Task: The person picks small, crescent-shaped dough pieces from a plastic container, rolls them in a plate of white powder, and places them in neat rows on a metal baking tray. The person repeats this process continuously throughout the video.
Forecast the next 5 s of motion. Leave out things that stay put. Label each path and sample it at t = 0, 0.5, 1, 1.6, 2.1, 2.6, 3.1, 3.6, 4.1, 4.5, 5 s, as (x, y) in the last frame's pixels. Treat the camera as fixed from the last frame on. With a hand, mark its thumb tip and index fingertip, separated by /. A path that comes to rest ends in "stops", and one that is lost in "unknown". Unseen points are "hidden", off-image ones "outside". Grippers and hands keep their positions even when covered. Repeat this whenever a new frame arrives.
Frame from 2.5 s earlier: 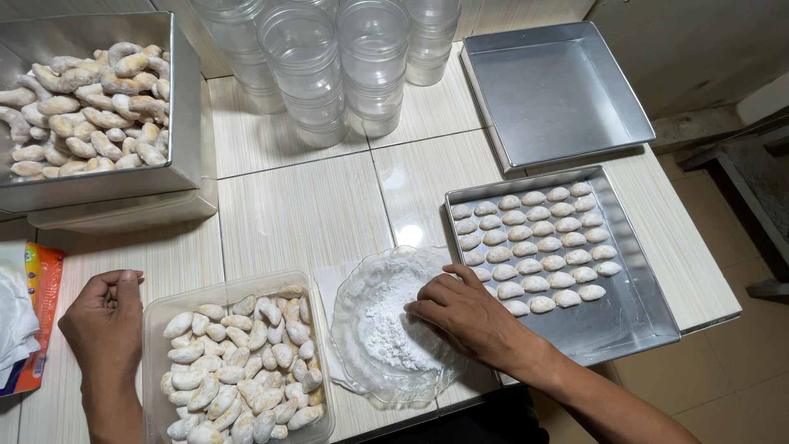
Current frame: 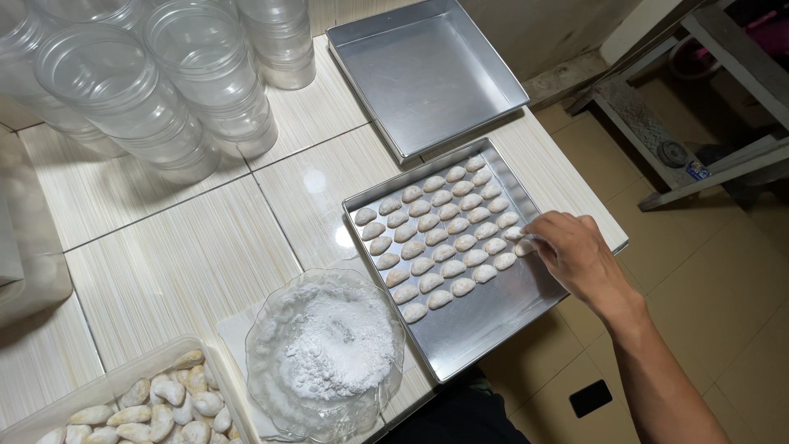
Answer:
powdered crescent dough piece: (524, 247) (521, 249) (502, 263) (505, 272) stops
right hand: (531, 248)/(524, 241) (522, 243)/(513, 238) (504, 256)/(495, 247) (358, 342)/(354, 335) (318, 360)/(309, 365) outside outside outside outside outside outside

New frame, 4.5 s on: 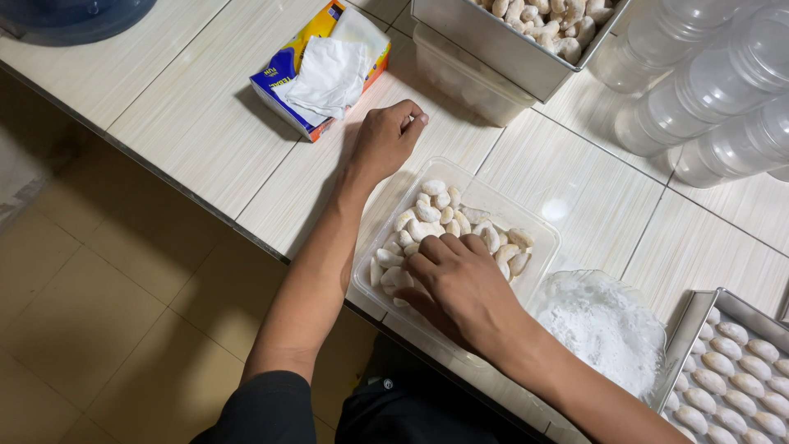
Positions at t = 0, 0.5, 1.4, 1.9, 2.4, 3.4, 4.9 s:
powdered crescent dough piece: hidden hidden (618, 353) (593, 360) (598, 363) (593, 373) (602, 369)
right hand: (404, 293)/(417, 276) (415, 298)/(422, 270) (617, 365)/(617, 352) (606, 385)/(600, 364) (602, 378)/(604, 368) (597, 394)/(597, 383) (612, 391)/(612, 379)

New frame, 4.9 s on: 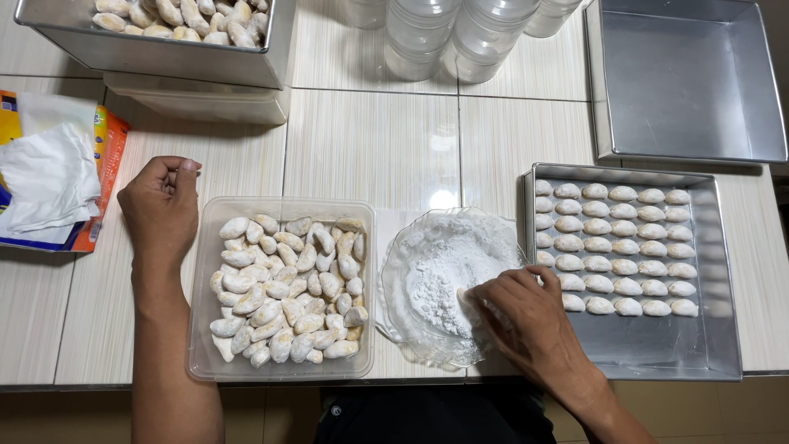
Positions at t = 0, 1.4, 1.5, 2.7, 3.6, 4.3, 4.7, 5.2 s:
powdered crescent dough piece: (465, 297) (469, 274) (471, 282) (540, 319) stops
right hand: (480, 312)/(475, 302) (476, 286)/(469, 270) (482, 290)/(479, 275) (541, 330)/(546, 319) (541, 332)/(544, 319) (548, 322)/(547, 302) (553, 317)/(550, 296) (542, 282)/(540, 257)

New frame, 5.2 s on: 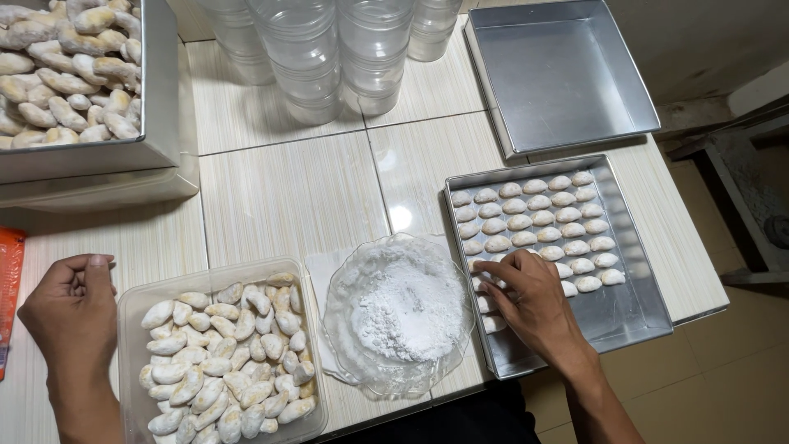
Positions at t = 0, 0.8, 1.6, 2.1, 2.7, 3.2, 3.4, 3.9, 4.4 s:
powdered crescent dough piece: hidden hidden hidden hidden hidden hidden hidden (245, 350) (420, 314)
right hand: (483, 288)/(474, 266) (480, 252)/(474, 230) (459, 265)/(445, 252) (399, 324)/(391, 318) (248, 370)/(239, 360) (243, 372)/(229, 359) (243, 370)/(226, 357) (255, 356)/(243, 338) (425, 328)/(420, 324)

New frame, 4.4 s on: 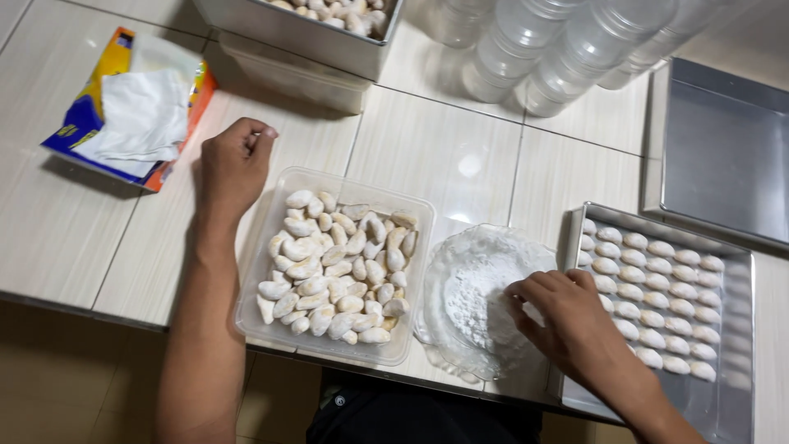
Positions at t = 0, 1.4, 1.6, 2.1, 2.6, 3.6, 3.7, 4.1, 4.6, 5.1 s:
powdered crescent dough piece: (514, 300) (497, 314) (497, 313) (503, 305) (503, 297) (500, 312) (499, 312) (502, 306) (506, 304) (629, 334)
right hand: (514, 314)/(512, 308) (504, 335)/(500, 317) (502, 332)/(501, 316) (517, 321)/(510, 303) (522, 309)/(514, 292) (512, 332)/(504, 313) (513, 336)/(504, 312) (522, 316)/(514, 303) (516, 318)/(510, 300) (630, 346)/(640, 332)

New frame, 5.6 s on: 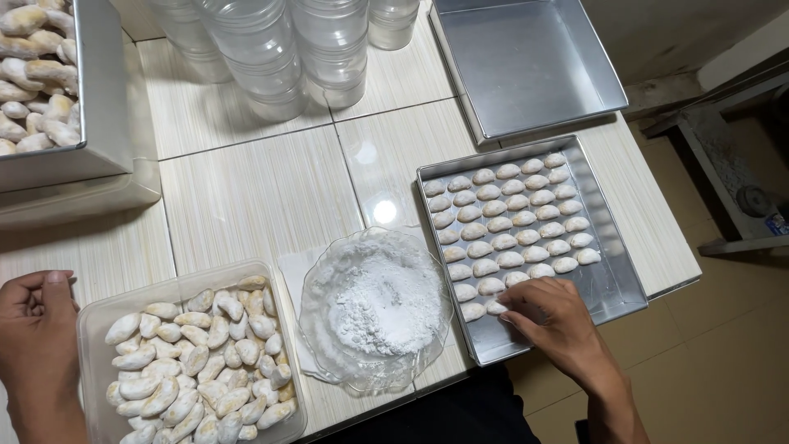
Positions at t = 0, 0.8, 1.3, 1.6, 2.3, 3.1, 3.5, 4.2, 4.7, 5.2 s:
right hand: (504, 315)/(504, 306) (509, 305)/(508, 297) (525, 291)/(523, 277) (520, 289)/(518, 280) (537, 282)/(537, 270) (542, 264)/(540, 254) (551, 263)/(552, 249) (577, 267)/(572, 258) (586, 265)/(581, 253) (572, 272)/(555, 259)

